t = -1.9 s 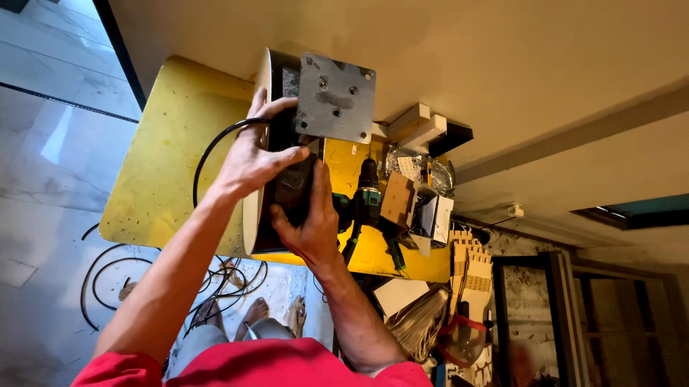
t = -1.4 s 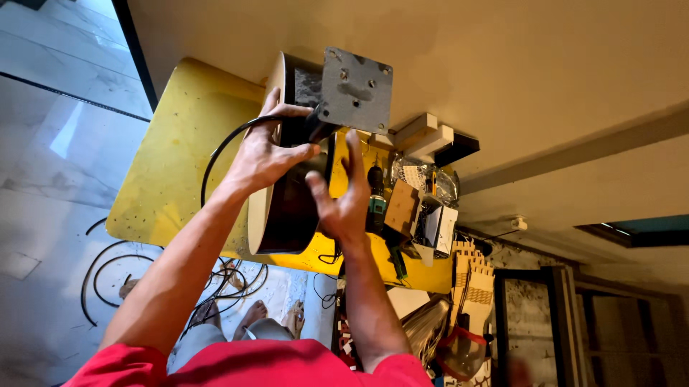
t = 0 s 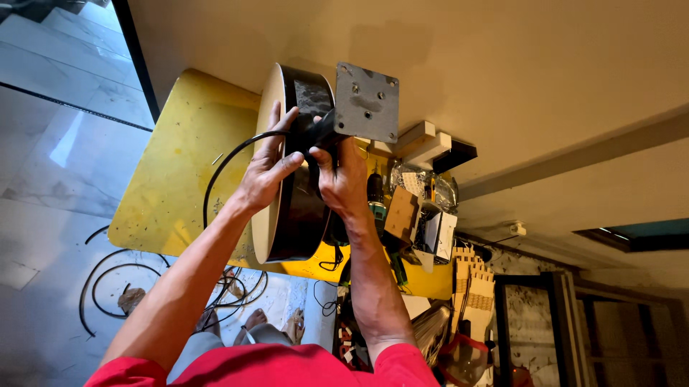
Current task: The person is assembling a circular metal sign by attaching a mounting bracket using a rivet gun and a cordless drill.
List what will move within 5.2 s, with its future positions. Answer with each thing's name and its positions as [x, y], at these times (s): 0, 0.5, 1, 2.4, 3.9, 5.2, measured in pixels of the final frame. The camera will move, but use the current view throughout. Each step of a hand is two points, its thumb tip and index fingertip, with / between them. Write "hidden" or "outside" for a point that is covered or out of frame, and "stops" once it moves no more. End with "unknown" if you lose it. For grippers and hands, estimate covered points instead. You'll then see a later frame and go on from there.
metal mounting bracket with square plate: [346, 115] [344, 116] [346, 120] [342, 123] [342, 124] [338, 130]
left hand: [303, 155]/[296, 111] [302, 158]/[295, 114] [302, 162]/[297, 118] [303, 164]/[297, 121] [314, 168]/[267, 118] [332, 167]/[273, 121]
right hand: [312, 143]/[324, 135] [312, 147]/[324, 138] [310, 152]/[323, 139] [311, 156]/[324, 148] [312, 150]/[318, 121] [286, 217]/[328, 157]

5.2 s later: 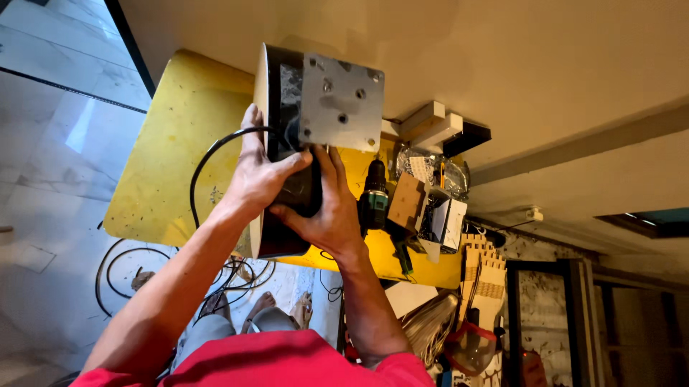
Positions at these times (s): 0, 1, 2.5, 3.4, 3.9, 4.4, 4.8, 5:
metal mounting bracket with square plate: [327, 114] [324, 99] [326, 92] [457, 141] [346, 99] [329, 86] [329, 89] [327, 97]
left hand: [321, 156]/[259, 105] [307, 157]/[316, 72] [314, 154]/[321, 78] [281, 70]/[295, 53] [278, 72]/[272, 36] [276, 70]/[283, 41] stops
right hand: [272, 211]/[317, 144] [273, 200]/[318, 137] [314, 188]/[344, 155] [401, 146]/[447, 119] [287, 121]/[351, 99] [295, 118]/[320, 100] [290, 120]/[310, 98] [289, 129]/[307, 108]

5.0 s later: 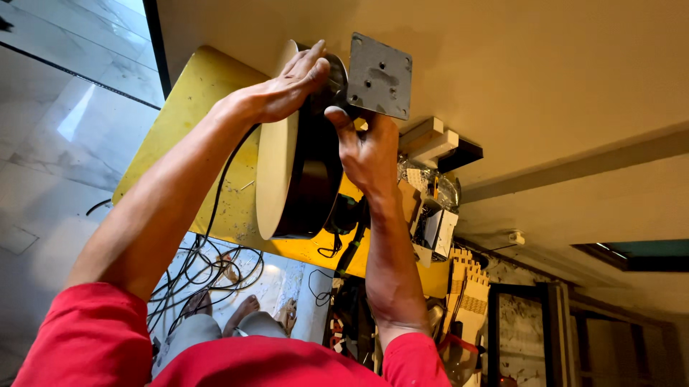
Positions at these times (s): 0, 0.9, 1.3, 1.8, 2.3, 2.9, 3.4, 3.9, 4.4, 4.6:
round black-rimmed sign with power cord: [301, 148] [298, 146] [300, 143] [313, 148] [319, 153] [316, 152] [315, 152] [317, 151] [322, 152] [323, 152]
metal mounting bracket with square plate: [364, 88] [362, 74] [363, 71] [358, 88] [355, 94] stops
left hand: [323, 64]/[322, 43] [326, 67]/[322, 44] [326, 67]/[323, 44] [312, 168]/[287, 141] [322, 149]/[298, 100] [320, 143]/[303, 98] [319, 146]/[305, 102] stops
right hand: [330, 110]/[343, 97] [330, 96]/[346, 83] [328, 104]/[348, 86] [321, 126]/[343, 108] [322, 134]/[340, 114] [323, 131]/[340, 113] [326, 135]/[333, 118] [327, 136]/[337, 128] stops

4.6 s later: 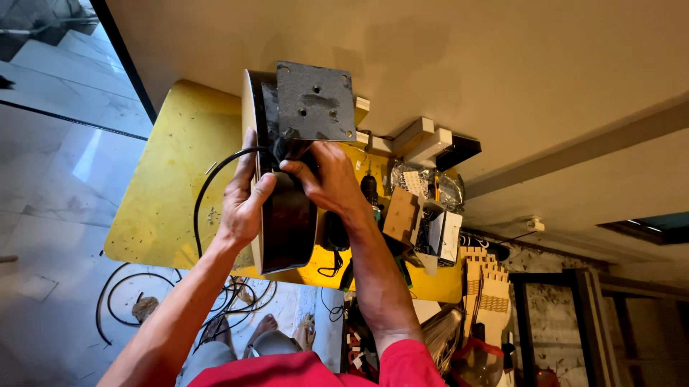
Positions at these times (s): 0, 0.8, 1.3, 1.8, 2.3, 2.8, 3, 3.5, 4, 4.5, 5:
metal mounting bracket with square plate: [305, 115] [304, 118] [305, 122] [305, 121] [306, 119] [312, 134] [311, 130] [312, 132] [316, 144] [307, 136] [309, 133]
teal and black cordless drill: [371, 202] [371, 202] [371, 202] [371, 202] [371, 202] [371, 202] [371, 202] [371, 202] [371, 202] [371, 202] [333, 188]
left hand: [271, 175]/[253, 132] [269, 176]/[250, 134] [271, 178]/[252, 136] [278, 179]/[248, 128] [281, 168]/[249, 113] [285, 172]/[255, 116] [284, 173]/[254, 116] [292, 180]/[286, 129] [292, 187]/[287, 136] [289, 186]/[280, 139] [290, 184]/[282, 135]
right hand: [282, 164]/[295, 155] [279, 166]/[292, 158] [280, 169]/[293, 162] [280, 169]/[293, 162] [287, 171]/[294, 160] [286, 173]/[283, 143] [287, 170]/[282, 152] [300, 170]/[282, 138] [347, 159]/[334, 142] [390, 228]/[392, 211] [337, 217]/[342, 216]

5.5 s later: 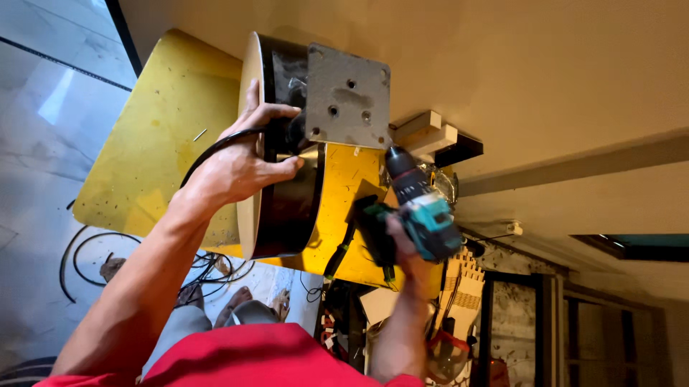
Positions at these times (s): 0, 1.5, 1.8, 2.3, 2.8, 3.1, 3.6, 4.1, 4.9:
teal and black cordless drill: [418, 211] [344, 256] [345, 247] [357, 237] [359, 231] [362, 223] [368, 214] [361, 209] [355, 234]
right hand: [379, 213]/[389, 213] [403, 223]/[419, 215] [402, 225]/[420, 216] [417, 219]/[422, 212] [418, 220]/[419, 206] [423, 223]/[421, 208] [424, 224]/[422, 206] [425, 223]/[421, 207] [425, 220]/[411, 210]

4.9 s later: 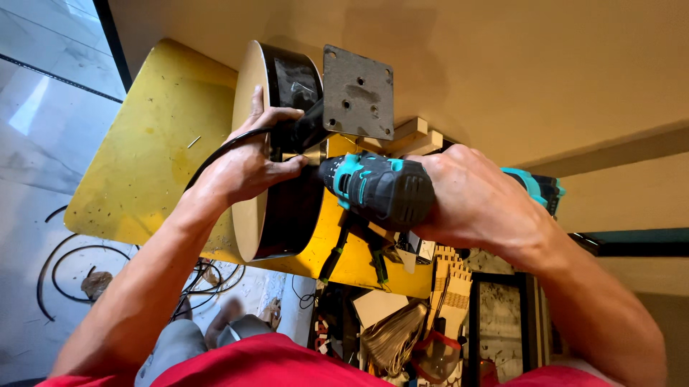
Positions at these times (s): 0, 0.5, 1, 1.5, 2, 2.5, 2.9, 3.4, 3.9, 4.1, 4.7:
metal mounting bracket with square plate: [338, 104] [338, 107] [337, 109] [338, 108] [337, 106] [336, 106] [336, 107] [336, 109] [339, 119] [340, 127] [336, 117]
teal and black cordless drill: [390, 189] [389, 192] [387, 194] [385, 195] [386, 192] [386, 192] [385, 193] [384, 195] [369, 196] [386, 207] [417, 206]
right hand: [422, 209]/[409, 201] [419, 215]/[413, 203] [412, 215]/[408, 206] [412, 216]/[405, 203] [412, 217]/[408, 205] [407, 216]/[403, 202] [407, 214]/[404, 204] [410, 218]/[413, 209] [399, 220]/[404, 214] [416, 239]/[414, 219] [377, 215]/[393, 201]

